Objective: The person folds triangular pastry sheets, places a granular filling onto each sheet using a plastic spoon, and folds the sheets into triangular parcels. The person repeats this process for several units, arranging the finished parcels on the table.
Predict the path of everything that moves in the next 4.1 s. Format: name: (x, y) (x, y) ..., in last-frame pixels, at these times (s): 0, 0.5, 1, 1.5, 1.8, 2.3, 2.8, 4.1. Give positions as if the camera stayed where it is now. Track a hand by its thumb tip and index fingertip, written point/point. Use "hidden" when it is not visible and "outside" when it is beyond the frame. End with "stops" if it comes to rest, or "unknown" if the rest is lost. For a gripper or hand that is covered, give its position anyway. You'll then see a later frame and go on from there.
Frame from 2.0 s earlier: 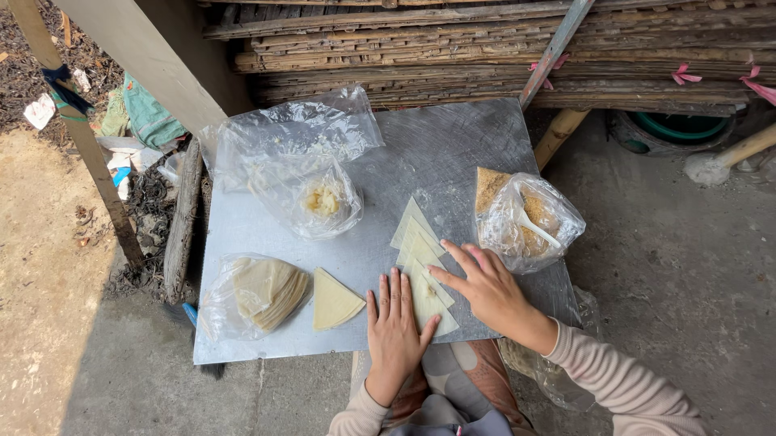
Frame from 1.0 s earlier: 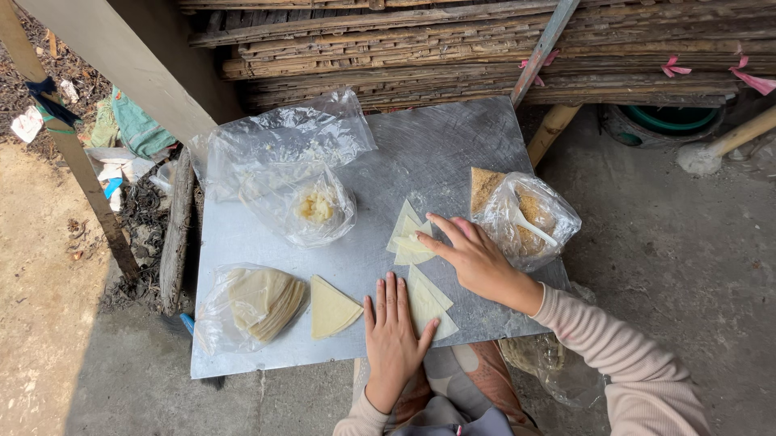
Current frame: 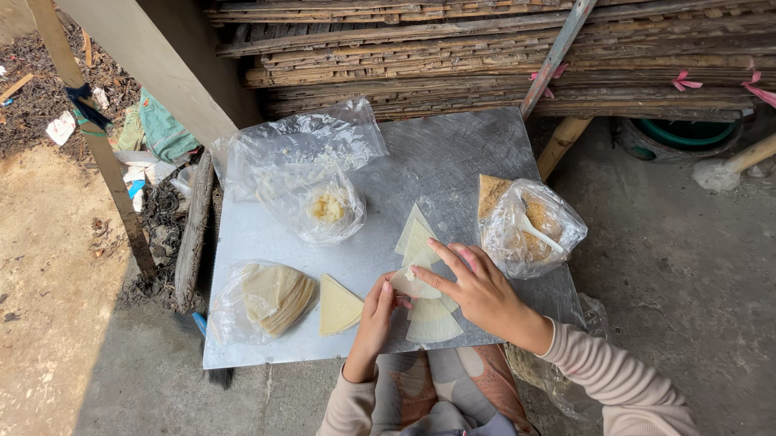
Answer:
triangular pastry sheet: (415, 283) (392, 284) (379, 292) (380, 293) (379, 292) (387, 289) stops
left hand: (396, 284)/(408, 275) (385, 296)/(376, 262) (410, 273)/(412, 258) (408, 273)/(413, 257) (411, 274)/(413, 255) (379, 293)/(376, 282) (382, 317)/(379, 304) (352, 275)/(336, 257)
right hand: (464, 282)/(413, 267) (455, 247)/(420, 225) (444, 221)/(417, 199) (456, 231)/(412, 220) (448, 213)/(414, 194) (430, 261)/(393, 253) (412, 259)/(382, 248) (412, 236)/(385, 231)

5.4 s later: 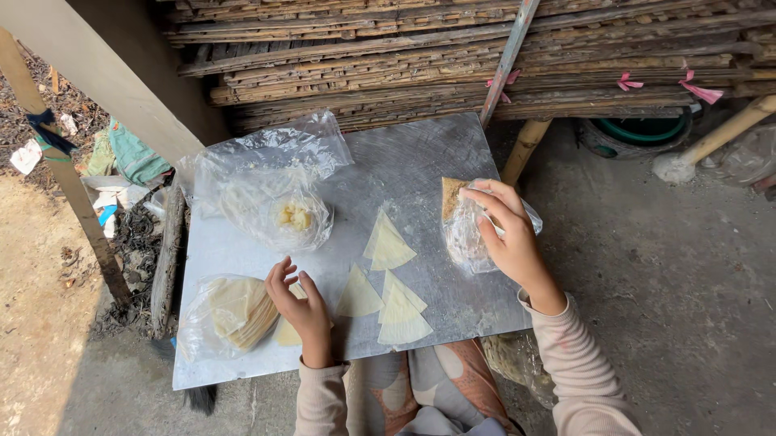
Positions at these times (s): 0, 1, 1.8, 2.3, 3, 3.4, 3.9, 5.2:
white plastic spoon: hidden (508, 225) (526, 247) (428, 325) (452, 304) (504, 244) (500, 237) (500, 237)
left hand: (301, 274)/(287, 259) (356, 309)/(354, 299) (394, 349)/(394, 337) (390, 351)/(387, 341) (389, 342)/(384, 336) (398, 344)/(392, 324) (390, 347)/(393, 330) (396, 331)/(392, 319)
right hand: (480, 218)/(465, 194) (525, 234)/(521, 223) (554, 260)/(544, 253) (462, 334)/(450, 322) (485, 313)/(475, 307) (528, 257)/(523, 248) (423, 340)/(427, 326) (402, 318)/(403, 312)

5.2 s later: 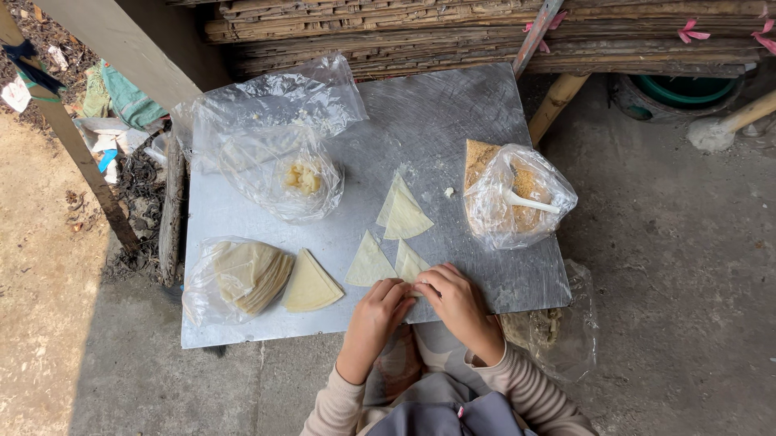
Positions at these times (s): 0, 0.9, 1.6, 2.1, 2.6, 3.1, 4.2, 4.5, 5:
triangular pastry sheet: (412, 288) (413, 283) (412, 276) (411, 270) (410, 263) (408, 254) (591, 272) (603, 318) hidden
left hand: (413, 299)/(409, 288) (410, 290)/(409, 281) (400, 283)/(404, 274) (401, 277)/(406, 269) (406, 271)/(406, 261) (405, 272)/(405, 249) (427, 310)/(427, 295) (445, 316)/(441, 303) (444, 328)/(444, 310)
right hand: (419, 286)/(421, 279) (420, 284)/(418, 277) (419, 283)/(417, 270) (420, 277)/(415, 262) (424, 272)/(418, 254) (420, 264)/(412, 243) (584, 277)/(601, 267) (598, 330)/(608, 311) (614, 263)/(620, 248)

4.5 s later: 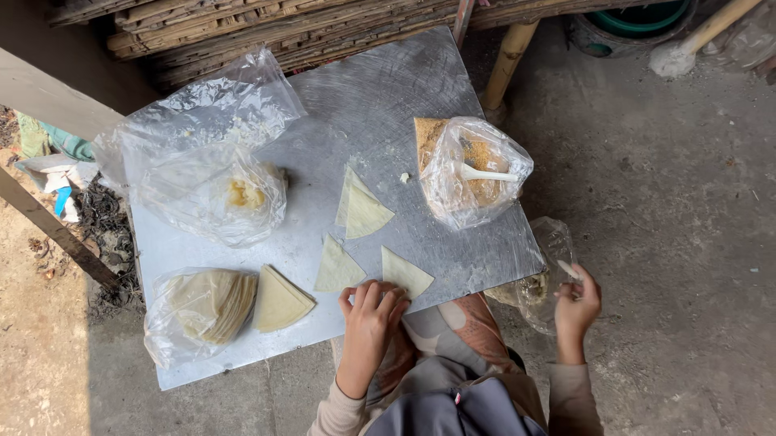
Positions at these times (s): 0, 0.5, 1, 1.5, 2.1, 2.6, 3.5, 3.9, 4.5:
white plastic spoon: (485, 174) (485, 174) (480, 153) (490, 162) (441, 272) (434, 278) (474, 184) stops
left hand: (405, 302)/(400, 290) (407, 315)/(403, 296) (401, 313)/(399, 301) (398, 307)/(395, 301) (402, 307)/(399, 299) (396, 307)/(394, 299) (399, 313)/(401, 301) stops
right hand: (566, 282)/(573, 262) (562, 217)/(565, 202) (499, 164)/(496, 152) (511, 165)/(499, 161) (473, 272)/(460, 267) (470, 281)/(458, 272) (458, 288)/(463, 277) (425, 311)/(426, 291) (418, 313)/(415, 292)

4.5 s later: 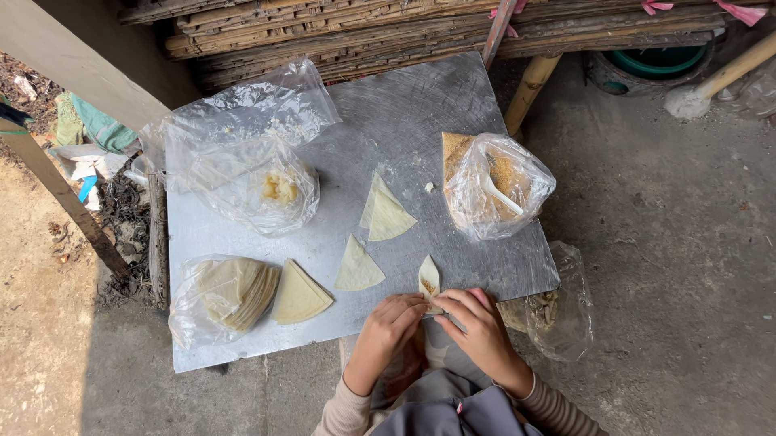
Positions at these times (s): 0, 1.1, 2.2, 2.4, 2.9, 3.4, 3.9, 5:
triangular pastry sheet: (429, 283) (430, 278) (430, 272) (430, 270) (425, 263) (426, 264) (425, 262) hidden
left hand: (421, 318)/(424, 304) (427, 298)/(429, 285) (416, 287)/(424, 274) (424, 280)/(424, 269) (420, 276)/(423, 258) (421, 276)/(424, 253) (417, 275)/(423, 244) (387, 242)/(383, 233)
right hand: (437, 319)/(436, 298) (437, 285)/(440, 279) (436, 280)/(435, 269) (438, 276)/(433, 263) (434, 276)/(431, 254) (433, 271)/(432, 254) (429, 267)/(431, 234) (591, 281)/(603, 265)

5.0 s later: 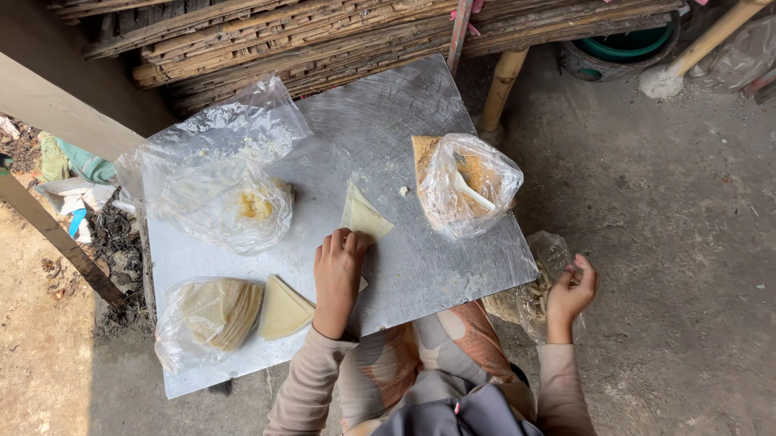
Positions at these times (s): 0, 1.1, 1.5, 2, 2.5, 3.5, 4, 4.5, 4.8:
white plastic spoon: (473, 194) (478, 190) (473, 241) (419, 280) (419, 278) (472, 178) stops
triangular pastry sheet: (367, 220) (402, 275) (400, 274) (399, 279) (395, 281) (399, 276) stops
left hand: (362, 247)/(356, 239) (405, 302)/(394, 285) (398, 298)/(391, 289) (387, 302)/(383, 296) (380, 303)/(378, 297) (390, 300)/(391, 284) (405, 303)/(402, 288) stops
right hand: (571, 265)/(581, 248) (505, 197)/(496, 193) (514, 251)/(504, 244) (454, 298)/(448, 283) (448, 295)/(446, 284) (429, 286)/(436, 266) (428, 289)/(427, 277) (429, 288)/(427, 274) (426, 296)/(420, 279)

